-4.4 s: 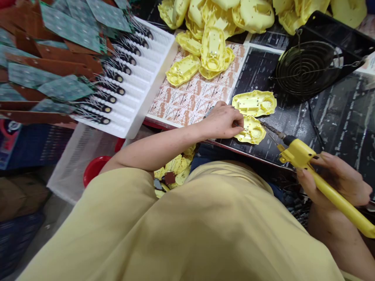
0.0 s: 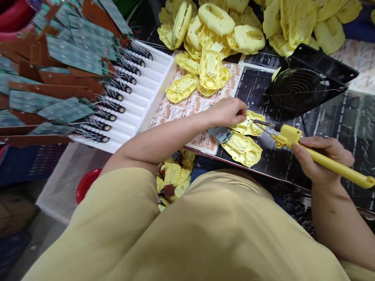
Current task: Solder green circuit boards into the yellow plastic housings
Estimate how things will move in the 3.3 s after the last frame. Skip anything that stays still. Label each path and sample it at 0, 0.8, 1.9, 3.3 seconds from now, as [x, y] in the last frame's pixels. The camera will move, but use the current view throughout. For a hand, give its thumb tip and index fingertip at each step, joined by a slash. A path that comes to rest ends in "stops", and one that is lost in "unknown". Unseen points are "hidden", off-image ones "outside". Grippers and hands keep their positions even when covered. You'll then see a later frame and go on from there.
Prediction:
yellow soldering gun: [298, 144] [295, 142] [302, 144] [305, 153]
right hand: [287, 145]/[297, 142] [285, 147]/[299, 137] [290, 149]/[305, 139] [291, 157]/[303, 157]

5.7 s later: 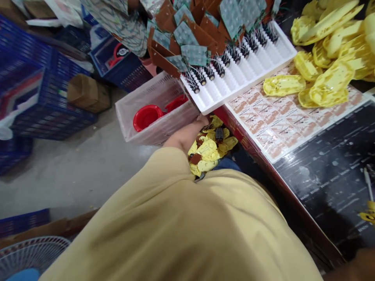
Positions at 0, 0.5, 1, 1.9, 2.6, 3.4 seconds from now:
yellow soldering gun: hidden hidden outside outside [348, 206] [366, 206]
yellow plastic housing: [333, 82] [333, 82] [333, 82] [317, 154] [321, 181] [325, 184]
yellow plastic housing: [323, 98] [323, 98] [323, 98] [332, 147] [325, 154] [323, 152]
yellow plastic housing: [284, 84] [284, 84] [284, 84] [284, 84] [284, 84] [307, 116]

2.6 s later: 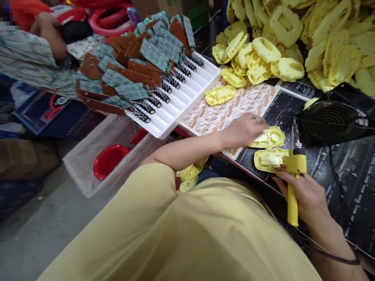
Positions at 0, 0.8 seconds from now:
yellow soldering gun: [294, 172] [302, 167]
yellow plastic housing: [220, 95] [247, 113]
left hand: [260, 127]/[264, 128] [249, 118]/[245, 110]
right hand: [277, 176]/[275, 175] [280, 173]/[290, 160]

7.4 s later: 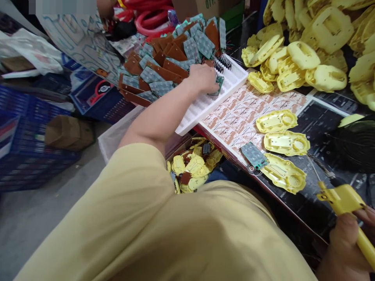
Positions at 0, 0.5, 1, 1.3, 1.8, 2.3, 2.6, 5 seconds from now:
yellow soldering gun: [347, 207] [345, 194] [343, 173] outside [356, 184] [320, 148] [316, 155] [345, 199]
yellow plastic housing: [286, 143] [286, 143] [286, 143] [286, 143] [286, 143] [284, 142] [291, 149] [298, 154]
green and brown circuit board: [216, 84] [206, 71] [265, 109] [316, 153] [295, 166] [244, 137] [251, 146] [255, 146]
left hand: [219, 86]/[213, 84] [209, 69]/[210, 83] [264, 118]/[257, 118] [292, 155]/[287, 159] [315, 155]/[302, 154] [277, 136]/[278, 135] [281, 142]/[285, 145] [285, 145]/[284, 148]

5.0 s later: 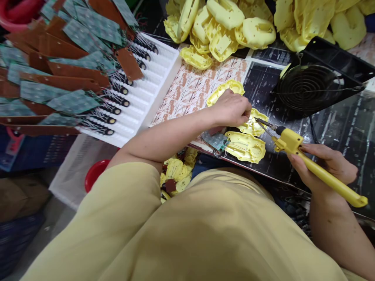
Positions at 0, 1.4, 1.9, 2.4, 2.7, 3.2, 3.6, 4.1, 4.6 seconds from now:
yellow soldering gun: [296, 148] hidden hidden [299, 123] [296, 126] [279, 128] [311, 133] [312, 138] [305, 117]
yellow plastic housing: [226, 91] [226, 91] [226, 91] [226, 91] [226, 91] [226, 91] [226, 91] [248, 97] [249, 94]
green and brown circuit board: [129, 64] [129, 64] [165, 87] [211, 117] [246, 143] [237, 135] [195, 97] [214, 82] [209, 86]
left hand: [242, 118]/[243, 121] [239, 104]/[241, 105] [130, 46]/[118, 46] [207, 113]/[213, 93] [254, 137]/[257, 116] [253, 104]/[257, 112] [221, 90]/[220, 88] [247, 92]/[248, 94] [242, 89]/[243, 93]

